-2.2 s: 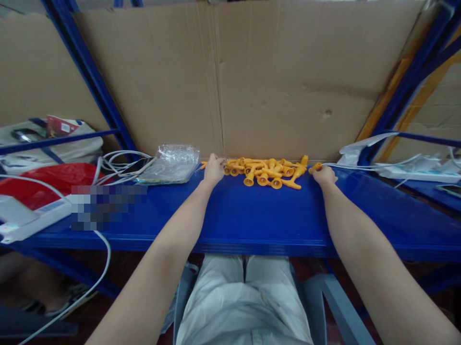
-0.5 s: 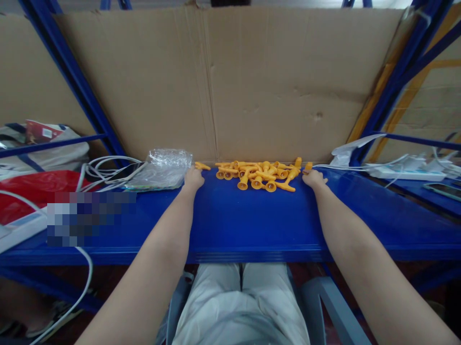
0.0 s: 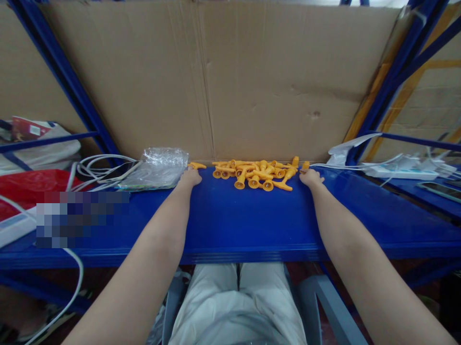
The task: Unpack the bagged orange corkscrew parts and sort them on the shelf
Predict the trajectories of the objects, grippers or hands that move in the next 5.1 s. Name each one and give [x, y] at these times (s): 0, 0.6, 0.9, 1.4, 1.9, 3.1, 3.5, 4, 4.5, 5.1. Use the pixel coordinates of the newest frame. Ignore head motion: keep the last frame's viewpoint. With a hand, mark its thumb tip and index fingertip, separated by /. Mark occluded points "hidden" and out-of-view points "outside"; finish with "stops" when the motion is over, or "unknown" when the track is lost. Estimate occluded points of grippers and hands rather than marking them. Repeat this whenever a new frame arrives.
orange T-handle corkscrew: hidden hidden hidden hidden [294, 162] [293, 160] [277, 138] [238, 143] [231, 160] [227, 166]
orange corkscrew sheath: hidden hidden hidden hidden [280, 166] [279, 164] [279, 156] [236, 153] [236, 156] [236, 160]
left hand: [197, 176]/[197, 171] [207, 172]/[214, 168] [211, 174]/[217, 172] [208, 174]/[215, 172] [208, 173]/[216, 172] [206, 169]/[213, 168] [214, 161]/[221, 148] [233, 161]/[244, 153] [228, 161]/[232, 163] [233, 165]/[233, 168]
right hand: [299, 174]/[297, 170] [299, 173]/[299, 170] [299, 170]/[301, 167] [293, 169]/[295, 165] [293, 164]/[293, 166] [292, 163]/[294, 164] [279, 137]/[279, 133] [230, 145]/[231, 143] [230, 164]/[242, 166] [239, 157]/[232, 159]

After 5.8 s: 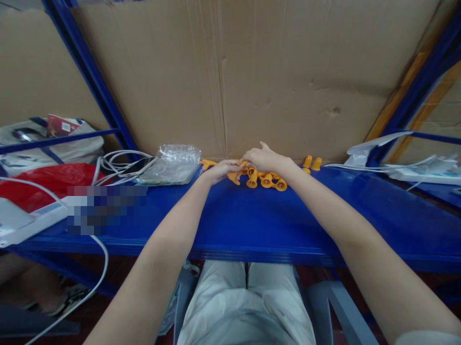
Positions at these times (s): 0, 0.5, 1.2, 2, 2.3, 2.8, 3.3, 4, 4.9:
orange T-handle corkscrew: [233, 174] [230, 161] [220, 167] [220, 166] [220, 166] [219, 164] [209, 154] [212, 159] [215, 165]
orange corkscrew sheath: [245, 163] [285, 139] [305, 162] [300, 161] stops
left hand: [244, 169]/[243, 170] [234, 159]/[232, 159] [225, 161]/[222, 162] [224, 162]/[222, 161] [223, 162]/[221, 161] [222, 161]/[221, 161] [212, 155]/[213, 152] [211, 168]/[215, 165] [215, 173]/[216, 169]
right hand: [249, 163]/[243, 166] [279, 142]/[281, 139] [303, 161]/[304, 160] [305, 164]/[299, 157] [323, 160]/[315, 157] [315, 167]/[311, 166] [313, 170]/[311, 166] [315, 171]/[312, 168] [303, 164]/[305, 171]

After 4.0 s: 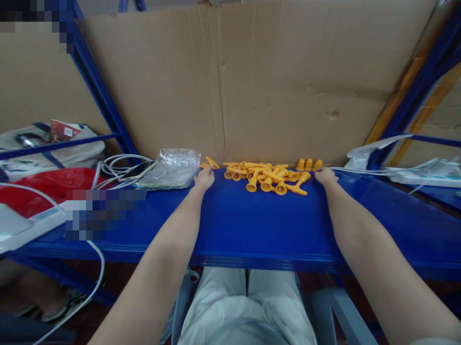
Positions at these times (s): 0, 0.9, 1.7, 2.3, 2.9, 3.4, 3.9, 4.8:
orange T-handle corkscrew: [297, 189] [297, 189] [295, 182] [282, 147] [271, 150] [234, 156] [234, 159] [241, 167]
orange corkscrew sheath: [303, 177] [303, 177] [307, 174] [277, 160] [262, 160] [257, 158] [257, 164] [262, 164]
left hand: [211, 171]/[215, 169] [215, 176]/[216, 173] [220, 168]/[228, 165] [260, 172]/[259, 167] [252, 171]/[254, 168] [243, 163]/[249, 161] [246, 167]/[246, 169] [248, 166]/[247, 169]
right hand: [316, 174]/[312, 171] [303, 168]/[305, 175] [308, 166]/[313, 169] [274, 143]/[283, 147] [262, 150]/[271, 156] [258, 155]/[267, 151] [258, 163]/[261, 163] [265, 167]/[260, 160]

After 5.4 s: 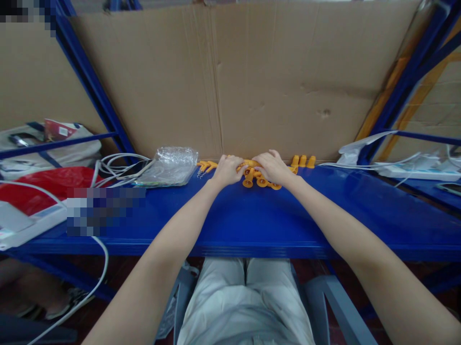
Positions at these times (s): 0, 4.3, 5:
orange T-handle corkscrew: [240, 166] [215, 166] [215, 166]
orange corkscrew sheath: [253, 164] [290, 160] [290, 160]
left hand: [245, 166]/[243, 168] [217, 174]/[217, 170] [220, 172]/[223, 170]

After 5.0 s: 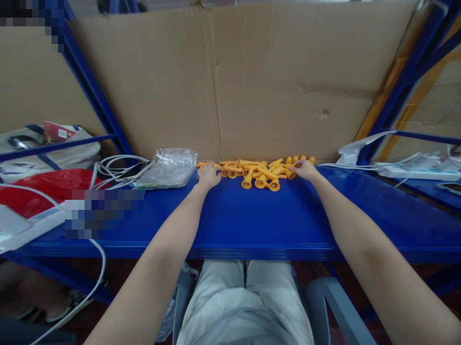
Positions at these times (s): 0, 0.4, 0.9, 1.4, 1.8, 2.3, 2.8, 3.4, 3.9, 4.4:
orange T-handle corkscrew: [277, 165] [272, 157] [262, 153] [227, 152] [228, 155] [231, 159] [232, 161] [227, 162] [218, 163] [219, 164]
orange corkscrew sheath: [293, 167] [284, 159] [282, 155] [255, 157] [255, 158] [254, 163] [255, 165] [265, 160] [303, 163] [302, 164]
left hand: [219, 173]/[222, 171] [217, 170]/[221, 167] [221, 163]/[226, 152] [244, 160]/[249, 153] [241, 162]/[245, 160] [245, 166]/[244, 167] [245, 169]/[246, 171] [240, 167]/[239, 169] [220, 163]/[224, 163] [221, 164]/[224, 165]
right hand: [286, 166]/[289, 167] [287, 164]/[281, 159] [286, 158]/[280, 151] [259, 161]/[253, 153] [258, 162]/[252, 155] [256, 166]/[249, 159] [256, 167]/[251, 164] [268, 162]/[261, 159] [298, 160]/[302, 160] [294, 157]/[296, 161]

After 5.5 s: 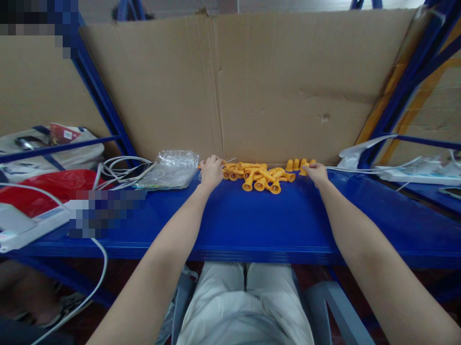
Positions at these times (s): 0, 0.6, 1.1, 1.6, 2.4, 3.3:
right hand: [300, 167]/[305, 169] [296, 177]/[303, 174] [288, 170]/[293, 171] unknown

